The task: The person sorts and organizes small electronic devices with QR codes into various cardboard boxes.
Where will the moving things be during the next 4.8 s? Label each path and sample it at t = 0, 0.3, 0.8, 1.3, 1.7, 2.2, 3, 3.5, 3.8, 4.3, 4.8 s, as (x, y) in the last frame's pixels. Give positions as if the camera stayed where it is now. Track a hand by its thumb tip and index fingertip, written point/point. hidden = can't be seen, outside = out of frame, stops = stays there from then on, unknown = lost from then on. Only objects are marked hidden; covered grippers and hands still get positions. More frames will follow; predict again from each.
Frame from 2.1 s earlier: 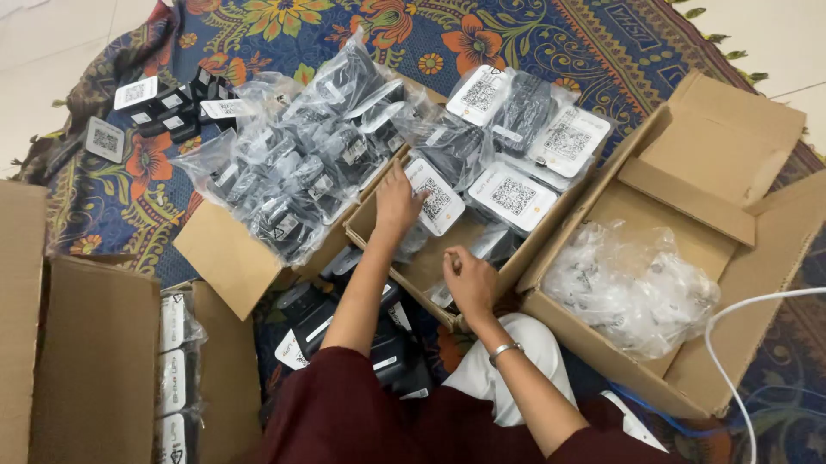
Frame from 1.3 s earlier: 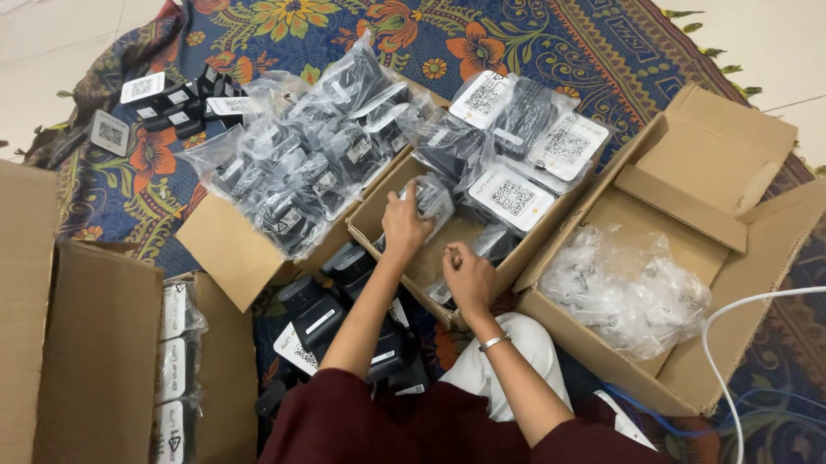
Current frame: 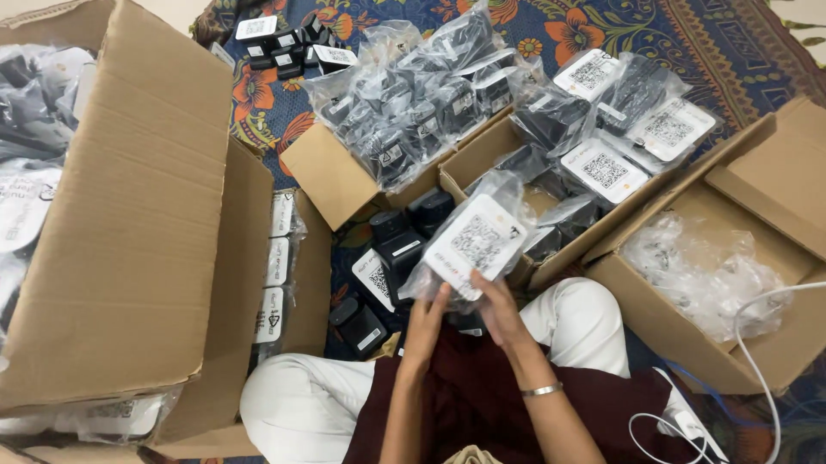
black QR code device with white face: (474, 245) (492, 266) (440, 299) (400, 286) (448, 266) (471, 289) (465, 279) (458, 278) (458, 276) (456, 284) (452, 286)
clear plastic bag: (471, 245) (487, 275) (442, 310) (395, 286) (448, 266) (468, 289) (468, 279) (468, 277) (472, 276) (478, 283) (484, 285)
left hand: (443, 288)/(448, 277) (388, 278)/(404, 268) (421, 293)/(440, 285) (376, 288)/(393, 274) (390, 280)/(398, 252) (410, 282)/(414, 273) (440, 294)/(437, 273) (421, 287)/(426, 274) (421, 287)/(426, 280) (416, 285)/(423, 277) (413, 283)/(421, 276)
right hand: (477, 275)/(466, 258) (510, 276)/(486, 273) (472, 276)/(450, 290) (411, 369)/(403, 280) (471, 285)/(466, 259) (517, 259)/(487, 258) (514, 268)/(500, 263) (525, 253)/(505, 250) (533, 254)/(513, 250) (545, 253)/(529, 266) (552, 253)/(537, 258)

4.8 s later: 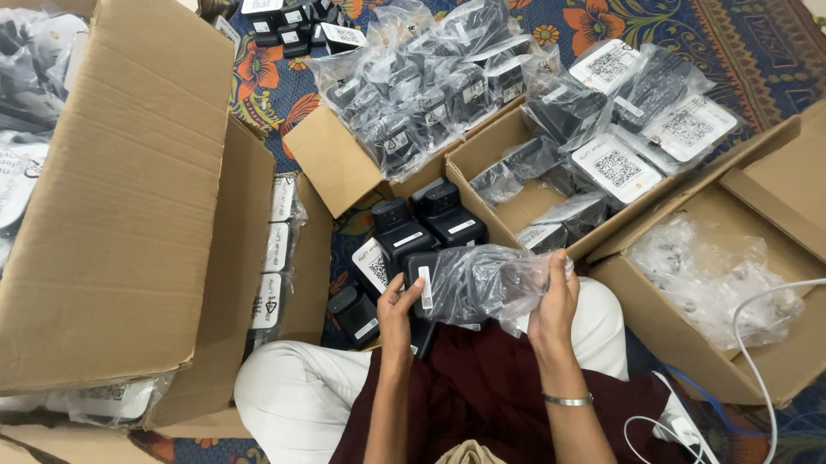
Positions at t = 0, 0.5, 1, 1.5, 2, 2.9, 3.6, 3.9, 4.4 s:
black QR code device with white face: (458, 284) (452, 281) (442, 273) (374, 266) (364, 228) (382, 217) stops
clear plastic bag: (492, 285) (501, 285) (504, 281) (510, 282) (495, 289) (502, 286) (512, 282) (531, 279) (560, 294)
left hand: (418, 279)/(426, 272) (419, 279)/(426, 272) (409, 277)/(406, 274) (349, 282)/(345, 283) (351, 248)/(329, 249) (408, 246)/(364, 228) (427, 241)/(392, 223) (496, 252)/(489, 231) (559, 265)/(568, 259)
right hand: (564, 255)/(547, 259) (571, 254)/(551, 256) (574, 253)/(556, 253) (586, 255)/(566, 258) (568, 254)/(545, 257) (581, 255)/(558, 258) (593, 255)/(570, 257) (588, 257)/(566, 258) (592, 259)/(595, 256)

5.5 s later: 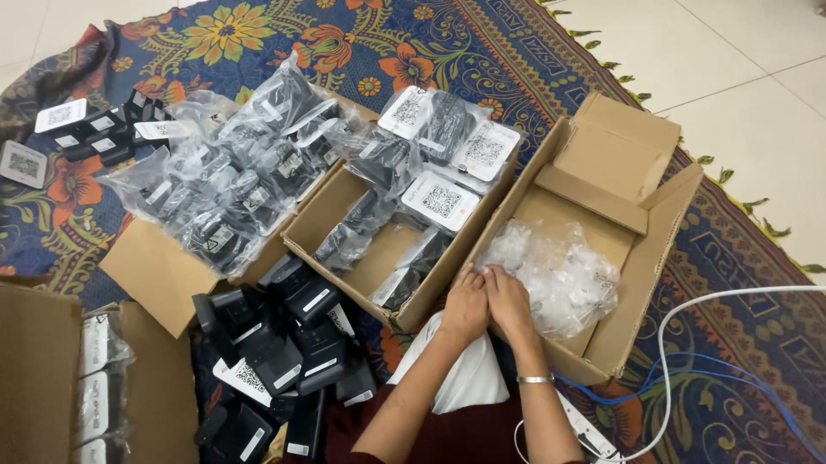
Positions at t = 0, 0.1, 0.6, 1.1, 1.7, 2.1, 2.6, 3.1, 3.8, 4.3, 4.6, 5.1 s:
black QR code device with white face: (396, 287) (396, 287) (396, 287) (412, 263) (402, 274) (387, 274) (282, 350) (307, 355) (310, 346) (304, 370) (305, 365) (309, 360)
clear plastic bag: (396, 287) (396, 287) (396, 287) (412, 263) (402, 274) (387, 274) (283, 349) (307, 355) (310, 345) (302, 359) (313, 354) (325, 356)
left hand: (491, 295)/(488, 274) (489, 299)/(488, 279) (492, 296)/(490, 284) (402, 281)/(396, 261) (393, 277)/(385, 273) (375, 268)/(363, 262) (235, 344)/(249, 341) (262, 346)/(274, 339) (284, 354)/(283, 335) (269, 351)/(277, 341) (278, 350)/(300, 342) (286, 345)/(314, 343)
right hand: (487, 269)/(487, 269) (484, 271)/(484, 278) (483, 261)/(489, 271) (468, 270)/(480, 261) (401, 297)/(406, 276) (399, 295)/(416, 270) (390, 306)/(400, 285) (366, 333)/(343, 322) (321, 373)/(352, 317) (346, 346)/(341, 366) (346, 340)/(326, 348) (360, 340)/(344, 346)

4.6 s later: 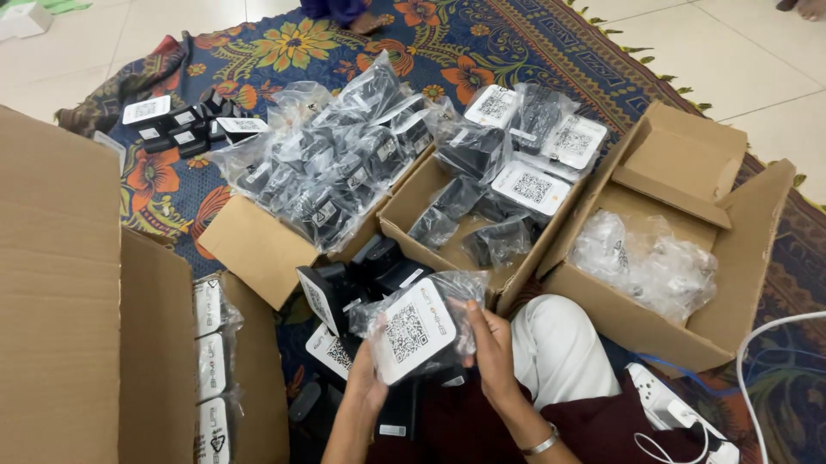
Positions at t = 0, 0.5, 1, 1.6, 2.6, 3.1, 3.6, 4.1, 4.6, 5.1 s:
black QR code device with white face: (416, 333) (420, 328) (404, 322) (404, 314) (307, 285) (284, 315) (312, 382) stops
clear plastic bag: (423, 322) (435, 325) (422, 325) (425, 326) (443, 294) (400, 329) (397, 334) (410, 328) (445, 315) (610, 232)
left hand: (380, 321)/(396, 316) (388, 316)/(409, 319) (365, 311)/(384, 309) (366, 307)/(382, 312) (289, 312)/(292, 298) (284, 328)/(280, 321) (319, 313)/(330, 307) (407, 322)/(411, 307) (434, 305)/(438, 295) (615, 256)/(608, 242)
right hand: (471, 303)/(446, 312) (484, 305)/(468, 310) (467, 312)/(446, 287) (452, 337)/(442, 305) (490, 304)/(493, 293) (444, 329)/(441, 319) (440, 331)/(436, 322) (416, 359)/(414, 313) (471, 356)/(462, 325) (602, 261)/(599, 247)

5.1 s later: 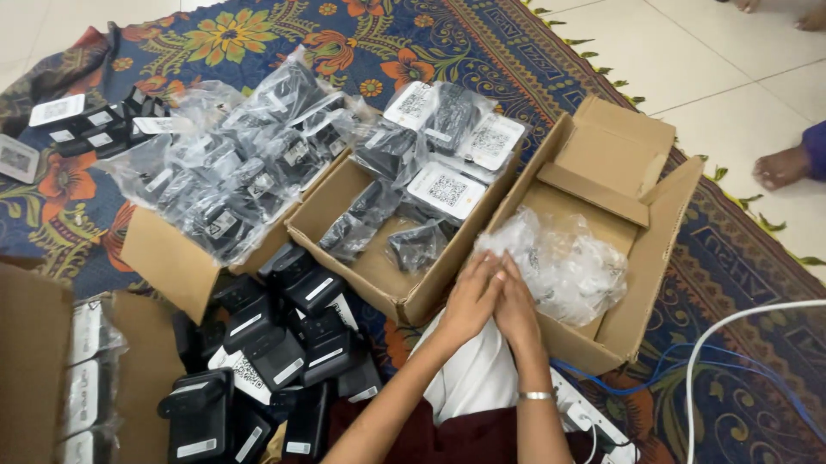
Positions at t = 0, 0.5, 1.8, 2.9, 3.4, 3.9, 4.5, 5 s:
black QR code device with white face: (418, 246) (421, 237) (329, 358) (242, 366) (290, 354) (317, 329) (303, 345) (311, 341)
clear plastic bag: (418, 246) (421, 237) (330, 354) (243, 354) (295, 340) (327, 319) (326, 325) (338, 321)
left hand: (499, 277)/(496, 261) (419, 251)/(425, 221) (269, 338)/(300, 337) (142, 363)/(195, 328) (249, 338)/(288, 327) (266, 336)/(297, 324) (224, 328)/(266, 333) (256, 337)/(260, 331)
right hand: (493, 280)/(494, 265) (482, 264)/(484, 271) (357, 357)/(364, 317) (258, 429)/(276, 348) (258, 417)/(276, 351) (305, 384)/(329, 313) (331, 350)/(317, 341) (352, 332)/(339, 335)

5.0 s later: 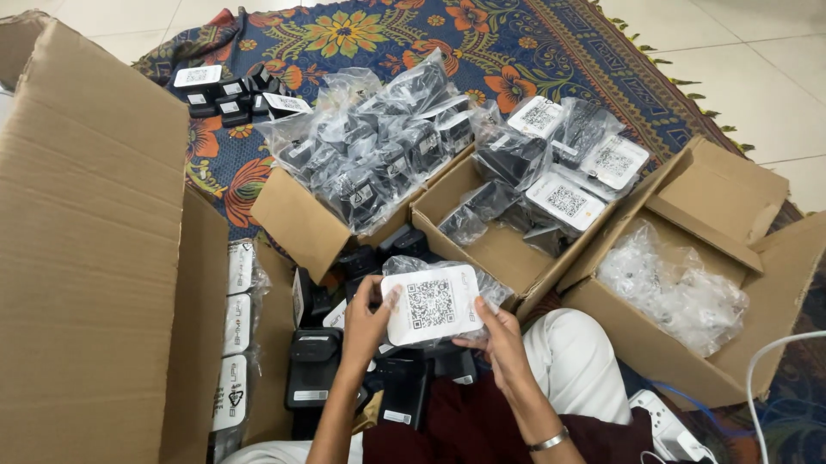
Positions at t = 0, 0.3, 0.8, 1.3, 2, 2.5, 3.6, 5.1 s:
black QR code device with white face: (431, 304) (422, 298) (397, 285) (308, 268) (335, 287) (332, 281) stops
clear plastic bag: (445, 294) (458, 294) (441, 295) (469, 253) (425, 287) (446, 304) (611, 247) (626, 264)
left hand: (391, 287)/(389, 284) (387, 287)/(397, 287) (356, 284)/(372, 278) (290, 294)/(301, 285) (353, 303)/(359, 294) (418, 294)/(438, 295) (587, 285)/(594, 254) (553, 269)/(564, 231)
right hand: (480, 301)/(460, 303) (493, 298)/(475, 303) (489, 304)/(483, 281) (529, 298)/(526, 275) (479, 315)/(468, 294) (440, 339)/(429, 324) (617, 276)/(613, 256) (599, 275)/(625, 255)

